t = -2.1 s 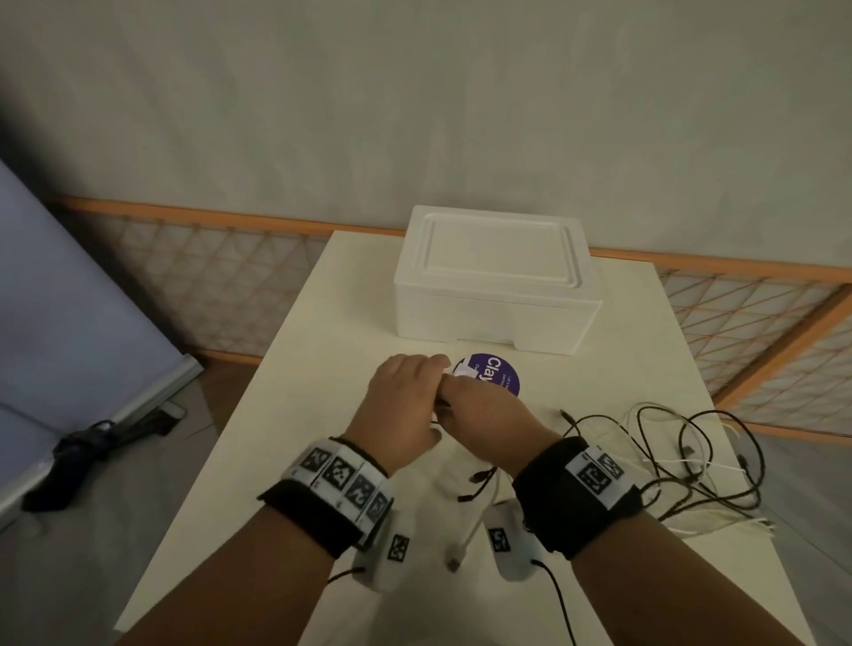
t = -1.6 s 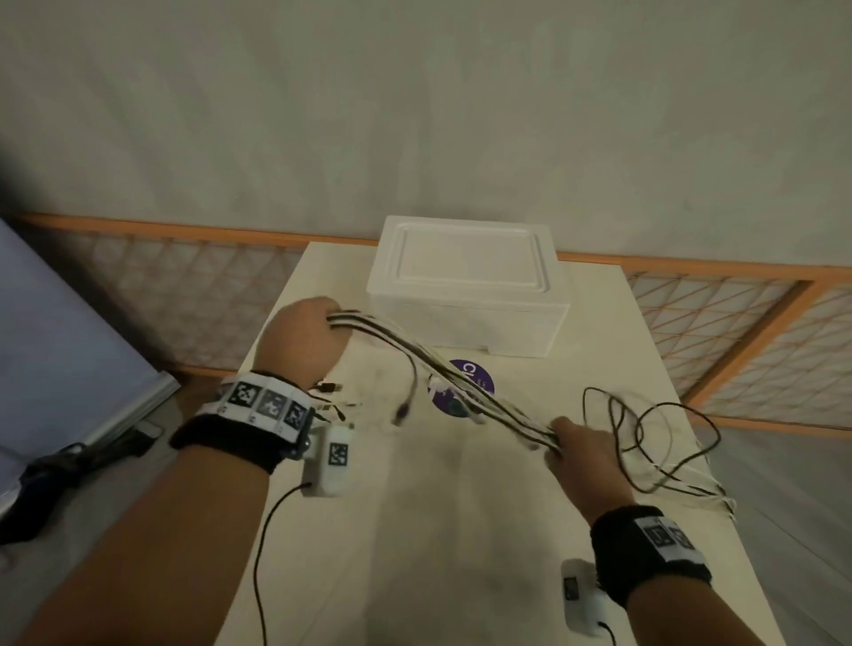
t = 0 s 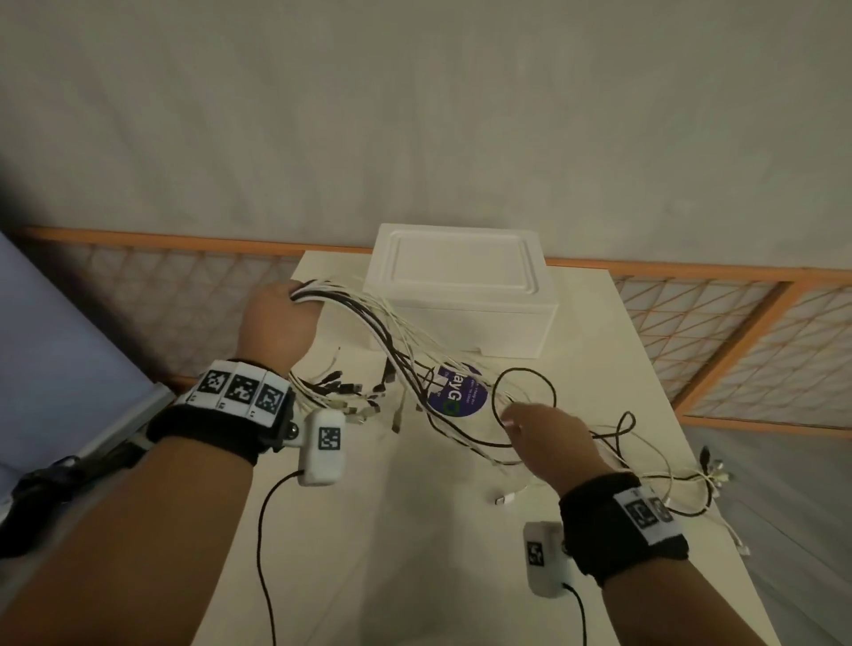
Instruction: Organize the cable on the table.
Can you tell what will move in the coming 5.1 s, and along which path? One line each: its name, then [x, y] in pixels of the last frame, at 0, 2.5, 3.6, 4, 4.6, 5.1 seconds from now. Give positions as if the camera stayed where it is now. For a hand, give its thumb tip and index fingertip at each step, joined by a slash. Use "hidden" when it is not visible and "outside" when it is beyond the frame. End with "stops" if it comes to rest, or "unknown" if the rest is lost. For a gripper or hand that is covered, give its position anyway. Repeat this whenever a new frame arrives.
bundle of black and white cables: [415, 377] [331, 366] [311, 354] [353, 374] [400, 364] [407, 382]
left hand: [312, 295]/[319, 299] [200, 306]/[196, 297] [172, 302]/[163, 300] [210, 304]/[205, 291] [334, 331]/[338, 345] [288, 341]/[299, 340]
right hand: [513, 416]/[506, 421] [553, 481]/[540, 456] [635, 444]/[655, 420] [605, 410]/[610, 392] [419, 394]/[430, 383] [600, 458]/[598, 453]

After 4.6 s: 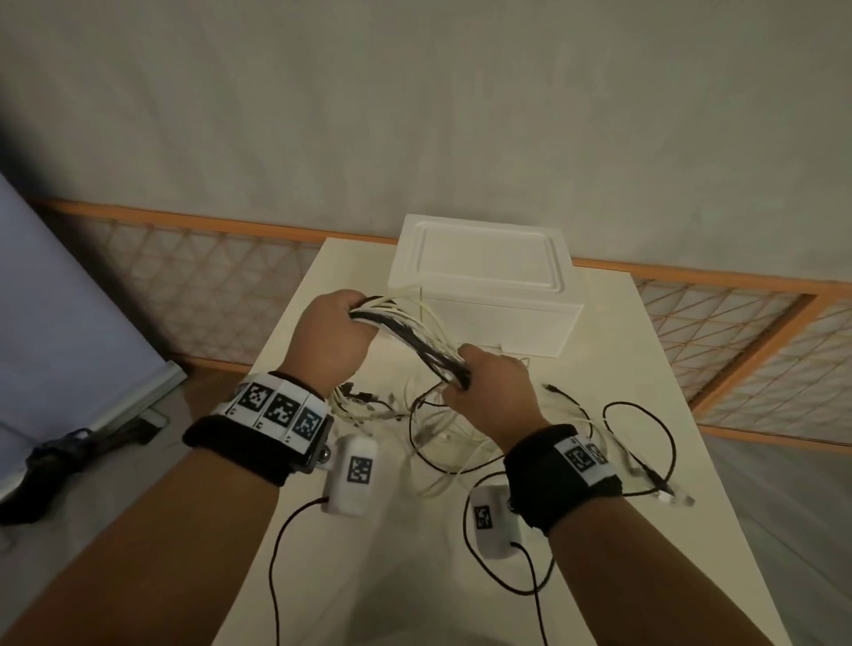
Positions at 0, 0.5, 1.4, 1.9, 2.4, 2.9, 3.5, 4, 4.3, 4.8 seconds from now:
bundle of black and white cables: [433, 354] [434, 372] [459, 387] [464, 397] [448, 402] [479, 458] [421, 429] [455, 481] [408, 484] [381, 494]
left hand: [370, 318]/[374, 331] [321, 325]/[332, 325] [379, 355]/[378, 365] [341, 333]/[335, 349] [374, 355]/[375, 364] [429, 418]/[421, 377] [383, 368]/[380, 381] [384, 371]/[371, 386] [417, 393]/[424, 399] [403, 415]/[412, 412]
right hand: [448, 385]/[460, 375] [622, 459]/[620, 454] [495, 430]/[500, 416] [678, 506]/[676, 512] [621, 453]/[632, 395] [429, 390]/[431, 391] [425, 448]/[442, 442] [471, 450]/[461, 437] [387, 330]/[374, 308] [326, 368]/[323, 349]

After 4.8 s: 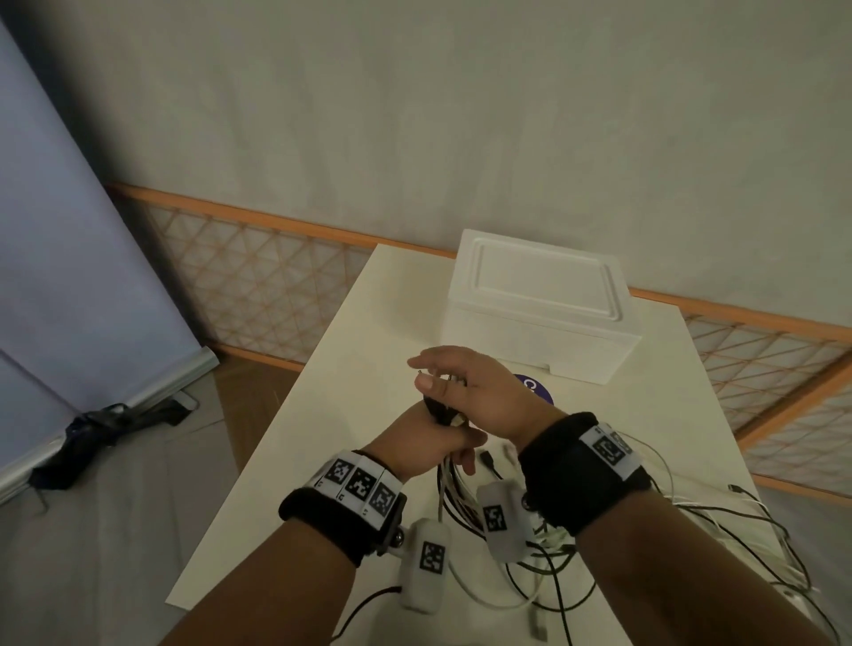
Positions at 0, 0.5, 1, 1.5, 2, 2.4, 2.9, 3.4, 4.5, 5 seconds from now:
bundle of black and white cables: [459, 506] [467, 495] [463, 504] [453, 486] [458, 510] [456, 509] [451, 502] [464, 491] [455, 490] [456, 483]
left hand: [480, 431]/[489, 429] [477, 435]/[479, 445] [470, 421]/[474, 417] [478, 441]/[477, 440] [484, 444]/[471, 441] [485, 445]/[479, 427] [472, 422]/[468, 409] [454, 389]/[451, 384] [417, 385]/[431, 396] [434, 467]/[446, 415]
right hand: [416, 377]/[408, 358] [427, 383]/[417, 376] [412, 424]/[405, 398] [435, 357]/[416, 353] [426, 374]/[417, 368] [419, 391]/[421, 390] [407, 409]/[390, 368] [419, 439]/[411, 382] [396, 454]/[406, 447] [377, 416]/[398, 408]

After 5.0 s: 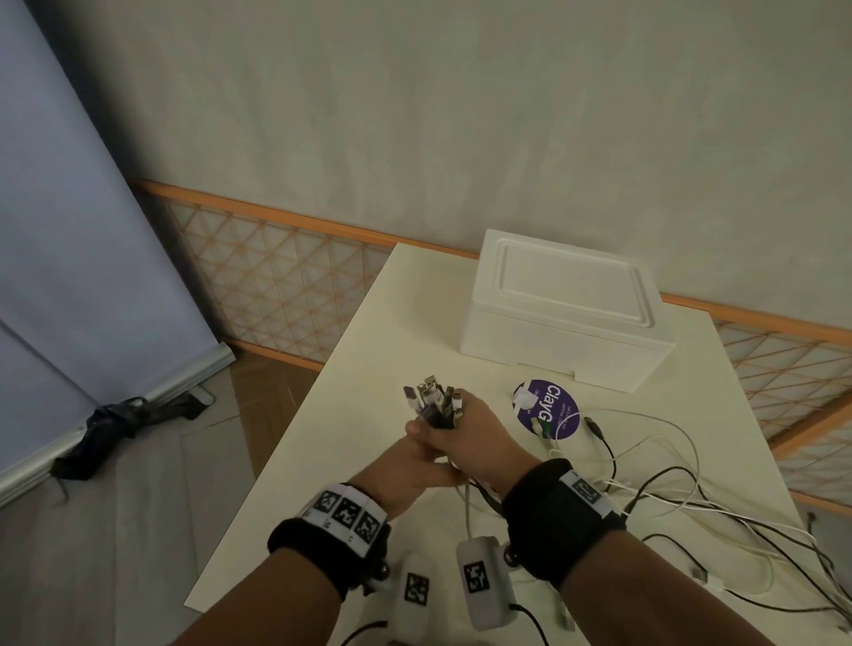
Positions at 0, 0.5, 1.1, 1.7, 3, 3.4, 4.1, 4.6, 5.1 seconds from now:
bundle of black and white cables: [485, 495] [489, 507] [471, 502] [466, 506] [467, 509] [470, 511] [469, 512] [468, 497] [468, 490]
left hand: [461, 477]/[473, 422] [453, 437]/[457, 420] [458, 438]/[458, 413] [466, 444]/[469, 429] [476, 438]/[471, 445] [488, 448]/[480, 446] [490, 443]/[483, 429] [469, 414]/[481, 411] [462, 402]/[456, 402]
right hand: [403, 423]/[424, 415] [394, 474]/[415, 401] [443, 412]/[443, 394] [438, 418]/[425, 408] [434, 391]/[413, 383] [428, 383]/[422, 372] [424, 401]/[434, 398] [415, 399]/[406, 366] [410, 398]/[412, 406]

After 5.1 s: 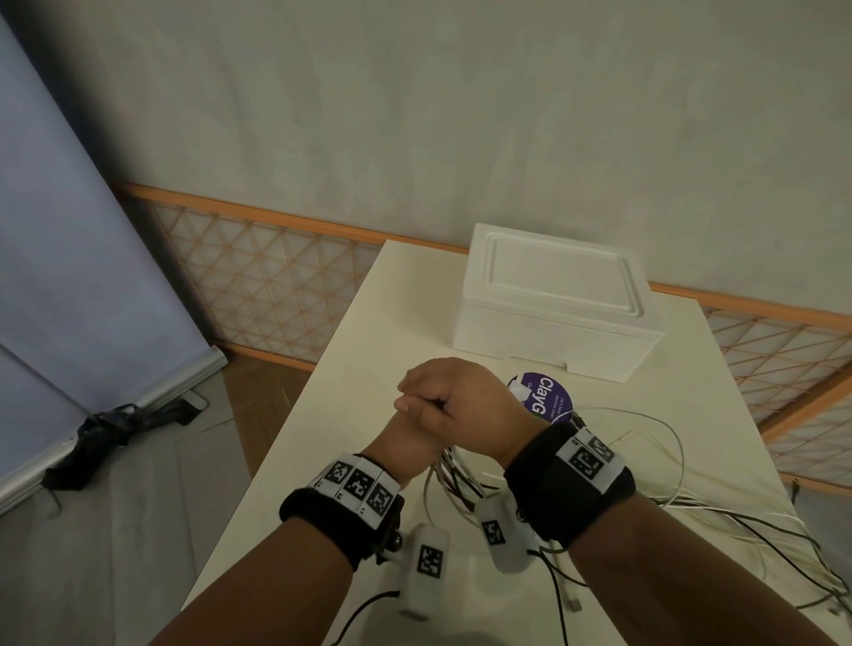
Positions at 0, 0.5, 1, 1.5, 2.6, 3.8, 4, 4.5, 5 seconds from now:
bundle of black and white cables: [462, 485] [492, 480] [601, 463] [602, 466] [610, 460] [600, 460] stops
left hand: [453, 397]/[448, 397] [470, 374]/[460, 372] [448, 371]/[444, 341] [459, 393]/[457, 357] [447, 359]/[468, 363] [458, 380]/[468, 375] [450, 387]/[457, 385] [444, 381]/[460, 374] [432, 355]/[449, 356]
right hand: [400, 395]/[404, 403] [427, 441]/[416, 367] [428, 429]/[439, 400] [421, 418]/[425, 409] [445, 413]/[451, 410] [437, 409]/[428, 417] [437, 404]/[430, 412] [425, 403]/[428, 410] [428, 410]/[430, 409]

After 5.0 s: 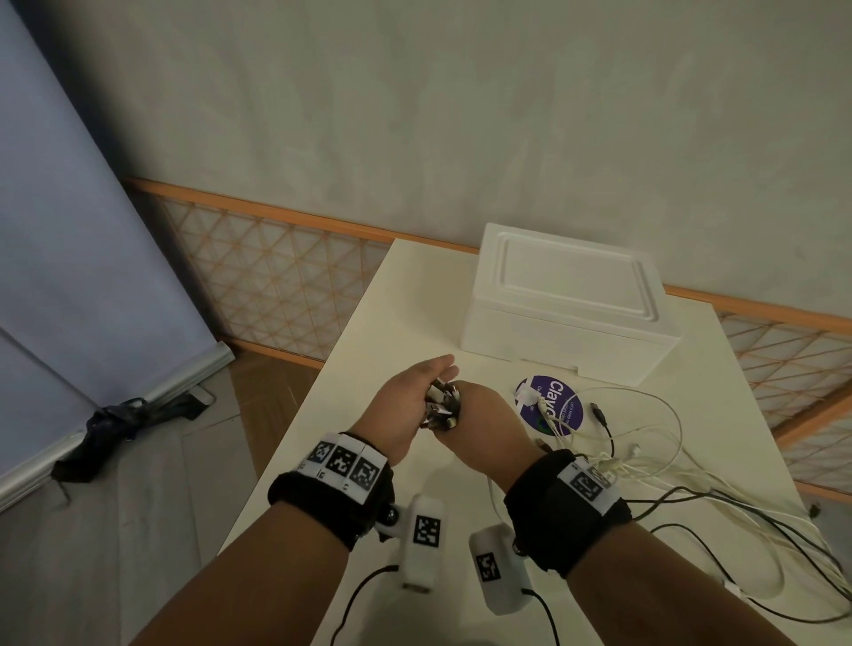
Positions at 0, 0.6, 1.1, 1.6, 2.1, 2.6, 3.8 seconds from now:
bundle of black and white cables: [615, 469] [630, 475] [632, 476] [626, 473] [626, 473] [628, 470] [484, 489]
left hand: [443, 359]/[460, 359] [449, 384]/[455, 384] [456, 400]/[472, 390] [449, 382]/[451, 373] [454, 400]/[460, 389] [460, 387]/[458, 386] [478, 422]/[476, 423]
right hand: [438, 414]/[441, 413] [446, 405]/[450, 396] [448, 407]/[449, 401] [451, 401]/[453, 395] [450, 411]/[451, 402] [448, 408]/[452, 406] [433, 387]/[429, 346]

